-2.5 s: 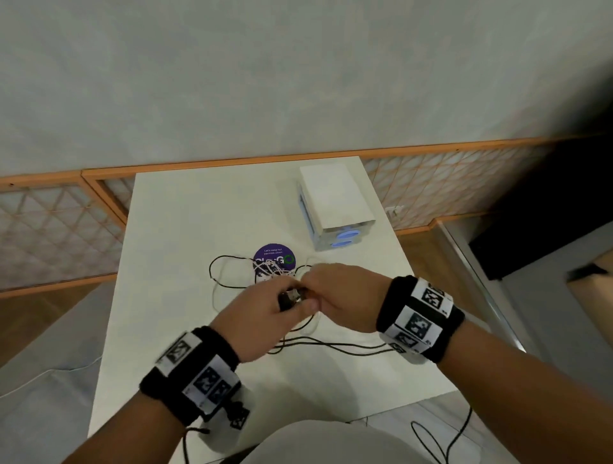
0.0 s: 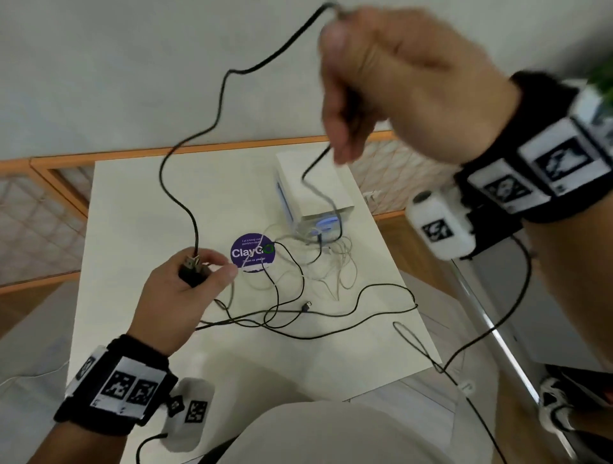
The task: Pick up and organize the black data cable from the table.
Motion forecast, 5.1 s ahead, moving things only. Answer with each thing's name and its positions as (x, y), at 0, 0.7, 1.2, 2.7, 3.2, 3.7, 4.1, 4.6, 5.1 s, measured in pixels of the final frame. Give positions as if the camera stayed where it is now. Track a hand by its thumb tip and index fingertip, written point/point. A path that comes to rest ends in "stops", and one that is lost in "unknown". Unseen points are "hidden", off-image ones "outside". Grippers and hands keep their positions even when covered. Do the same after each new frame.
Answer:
black data cables: (251, 287) (248, 280) (230, 274) (288, 311) (323, 319) (293, 304) (284, 309) (253, 315) (262, 330)
left hand: (232, 267)/(224, 267) (254, 236)/(262, 256) (208, 230)/(206, 265) (256, 288)/(259, 297) (292, 296)/(294, 302) (281, 252)/(263, 281) (234, 235)/(220, 267) (218, 252)/(204, 280) (229, 270)/(207, 294)
right hand: (337, 66)/(342, 123) (267, 280)/(266, 260) (308, 226)/(304, 243) (453, 229)/(444, 238) (420, 257)/(416, 251) (255, 338)/(263, 330) (337, 320)/(356, 322) (342, 331)/(329, 316) (303, 316)/(297, 304)

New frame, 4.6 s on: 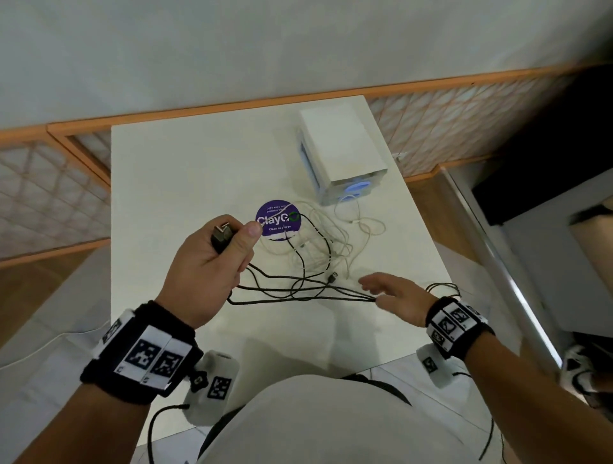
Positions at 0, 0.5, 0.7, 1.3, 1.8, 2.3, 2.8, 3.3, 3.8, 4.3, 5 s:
black data cables: (292, 290) (295, 301) (302, 301) (326, 284) (355, 272) (309, 266) (331, 287) (297, 270) (316, 268) (326, 259) (343, 271)
left hand: (252, 223)/(239, 253) (265, 242)/(242, 267) (272, 239)/(247, 262) (301, 243)/(294, 252) (364, 233)/(349, 252) (290, 202)/(299, 223) (337, 246)/(340, 255) (299, 173)/(254, 238) (264, 173)/(241, 246) (282, 172)/(293, 199) (307, 195)/(301, 224)
right hand: (376, 302)/(361, 286) (332, 285)/(325, 273) (336, 286)/(331, 279) (354, 262)/(352, 261) (351, 232)/(333, 197) (332, 235)/(330, 248) (334, 253)/(347, 261) (334, 223)/(338, 236) (321, 130)/(328, 151) (306, 209)/(306, 216) (474, 145)/(467, 169)

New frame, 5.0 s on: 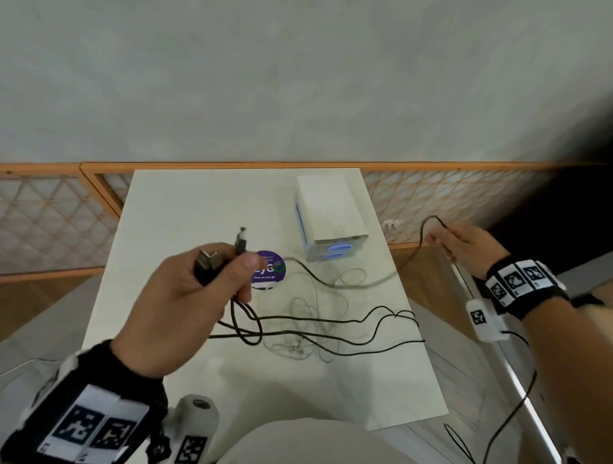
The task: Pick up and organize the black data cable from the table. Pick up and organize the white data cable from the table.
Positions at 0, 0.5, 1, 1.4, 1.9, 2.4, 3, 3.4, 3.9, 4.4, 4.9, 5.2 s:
black data cables: (297, 323) (322, 351) (299, 339) (305, 339) (279, 362) (267, 381) (275, 356) (274, 340) (268, 330) (252, 327) (261, 328) (269, 330)
white data cable: (311, 320) (311, 320) (311, 320) (311, 320) (311, 320) (264, 326) (150, 364) (227, 277) (205, 282) (116, 305) (203, 281) (251, 249)
left hand: (251, 252)/(254, 275) (290, 301)/(279, 332) (275, 284)/(272, 309) (250, 290)/(257, 309) (249, 317)/(244, 346) (240, 340)/(235, 367) (257, 304)/(252, 326) (250, 286)/(250, 307) (234, 269)/(241, 275) (244, 263)/(244, 281) (244, 265)/(250, 270) (222, 265)/(228, 278)
right hand: (432, 225)/(428, 244) (422, 306)/(421, 297) (317, 307)/(324, 308) (389, 301)/(400, 328) (312, 315)/(314, 315) (313, 344)/(311, 337) (296, 295)/(294, 289) (298, 245)/(298, 244) (283, 243)/(284, 245) (268, 300)/(272, 306) (307, 300)/(311, 302) (294, 234)/(298, 242)

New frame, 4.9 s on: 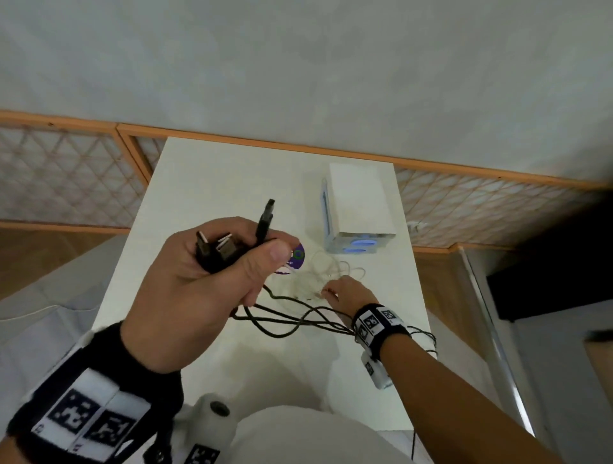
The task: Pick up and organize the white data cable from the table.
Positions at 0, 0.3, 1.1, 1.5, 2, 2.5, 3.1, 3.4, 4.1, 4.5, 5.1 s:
black data cables: (292, 319) (292, 320) (296, 319) (294, 310) (289, 314) (271, 296) (282, 307) (269, 316) (255, 316) (256, 306) (266, 329)
white data cable: (321, 282) (306, 236) (287, 234) (262, 266) (260, 286) (277, 265) (277, 270) (267, 307) (296, 282) (294, 289) (268, 307)
left hand: (282, 250)/(287, 256) (254, 245)/(256, 259) (261, 245)/(251, 266) (267, 238)/(270, 247) (272, 242)/(266, 262) (225, 209)/(221, 235) (236, 219)/(231, 243) (266, 245)/(263, 261) (194, 247)/(193, 265) (175, 225)/(187, 248) (253, 256)/(256, 269)
right hand: (324, 291)/(328, 294) (326, 223)/(328, 232) (309, 200)/(314, 206) (285, 240)/(288, 244) (280, 256)/(281, 257) (322, 274)/(315, 283) (343, 270)/(348, 255) (284, 289)/(269, 273) (341, 279)/(335, 302) (349, 304)/(345, 305) (272, 320)/(262, 298)

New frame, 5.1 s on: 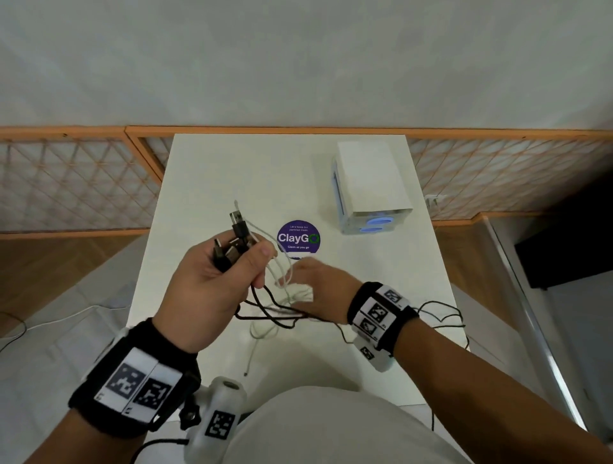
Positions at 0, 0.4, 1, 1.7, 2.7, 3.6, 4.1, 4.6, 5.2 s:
black data cables: (283, 314) (271, 304) (268, 275) (308, 301) (300, 301) (308, 315) (320, 311) (332, 330) (328, 307)
white data cable: (280, 292) (276, 270) (322, 260) (315, 277) (309, 267) (301, 275) (299, 245) (323, 239) (319, 244)
left hand: (263, 243)/(268, 256) (200, 229)/(206, 252) (153, 179)/(169, 202) (309, 259)/(309, 253) (265, 250)/(264, 259) (277, 267)/(277, 245) (283, 252)/(273, 275) (289, 291)/(299, 282) (289, 252)/(291, 249)
right hand: (292, 305)/(280, 285) (299, 279)/(310, 280) (349, 249)/(347, 262) (322, 241)/(320, 250) (327, 258)/(333, 257) (327, 251)/(319, 253) (357, 197)/(352, 200) (395, 156)/(390, 158) (310, 188)/(315, 191)

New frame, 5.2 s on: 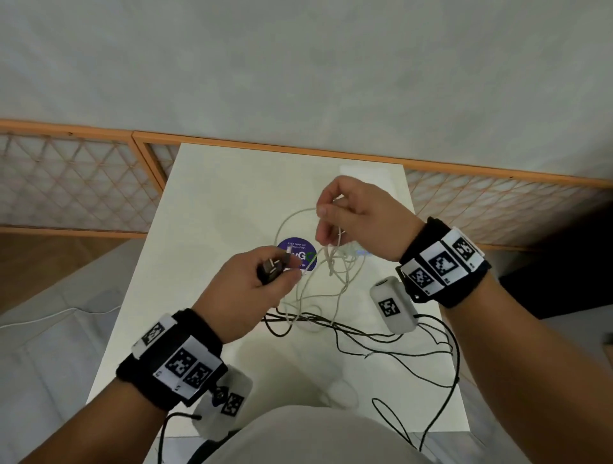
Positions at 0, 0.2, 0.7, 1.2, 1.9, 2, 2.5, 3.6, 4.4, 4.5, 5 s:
black data cables: (330, 325) (330, 329) (313, 333) (312, 333) (311, 329) (315, 329) (322, 332) (309, 339) (313, 320) (309, 309) (317, 309)
white data cable: (326, 263) (326, 260) (312, 261) (310, 274) (351, 240) (367, 221) (351, 253) (332, 284) (341, 239) (340, 241) (329, 259)
left hand: (296, 269)/(298, 266) (311, 276)/(313, 267) (300, 267)/(306, 274) (304, 271)/(302, 286) (249, 262)/(255, 258) (252, 261)/(258, 256) (272, 263)/(283, 263) (296, 262)/(290, 280) (269, 256)/(284, 256) (272, 240)/(284, 243) (306, 239)/(306, 244)
right hand: (321, 209)/(325, 212) (323, 192)/(321, 186) (356, 221)/(346, 219) (322, 261)/(322, 267) (398, 211)/(390, 212) (424, 188)/(415, 188) (363, 203)/(361, 208) (335, 249)/(341, 250) (368, 232)/(365, 231) (364, 241)/(361, 242) (345, 255)/(343, 255)

